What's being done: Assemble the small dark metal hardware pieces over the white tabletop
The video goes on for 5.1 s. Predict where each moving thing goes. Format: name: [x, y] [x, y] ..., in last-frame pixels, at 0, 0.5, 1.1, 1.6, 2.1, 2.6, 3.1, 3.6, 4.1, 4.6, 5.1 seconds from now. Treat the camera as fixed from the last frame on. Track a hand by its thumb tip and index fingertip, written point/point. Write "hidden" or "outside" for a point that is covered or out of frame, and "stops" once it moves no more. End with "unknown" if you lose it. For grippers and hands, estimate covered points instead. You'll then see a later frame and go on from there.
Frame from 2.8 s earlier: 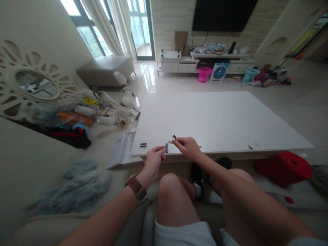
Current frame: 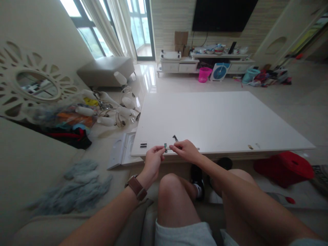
white toothbrush with dark bristles: [182, 148] [182, 149] [182, 149] [182, 149] [182, 149] [184, 147] [183, 149] [183, 147] [184, 146] [186, 144] [189, 141]
right hand: [170, 146]/[178, 154] [170, 148]/[176, 155] [169, 148]/[176, 156] [169, 148]/[176, 156] [169, 149]/[176, 156] [172, 147]/[177, 154] [170, 150]/[178, 157] [171, 145]/[179, 153] [172, 144]/[180, 152] [172, 142]/[180, 151] [179, 136]/[181, 141]

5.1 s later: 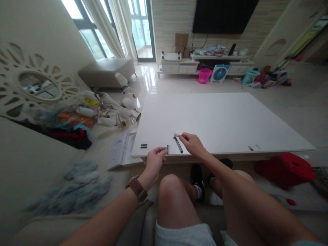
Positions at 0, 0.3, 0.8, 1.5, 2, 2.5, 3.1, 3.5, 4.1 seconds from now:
white toothbrush with dark bristles: [189, 141] [189, 139] [188, 144] [185, 141] [183, 137] stops
right hand: [179, 137]/[182, 142] [184, 135]/[183, 136] [184, 137]/[184, 138] [183, 134]/[184, 135] [169, 147]/[168, 146] [168, 148]/[168, 145] [167, 149]/[165, 149] stops

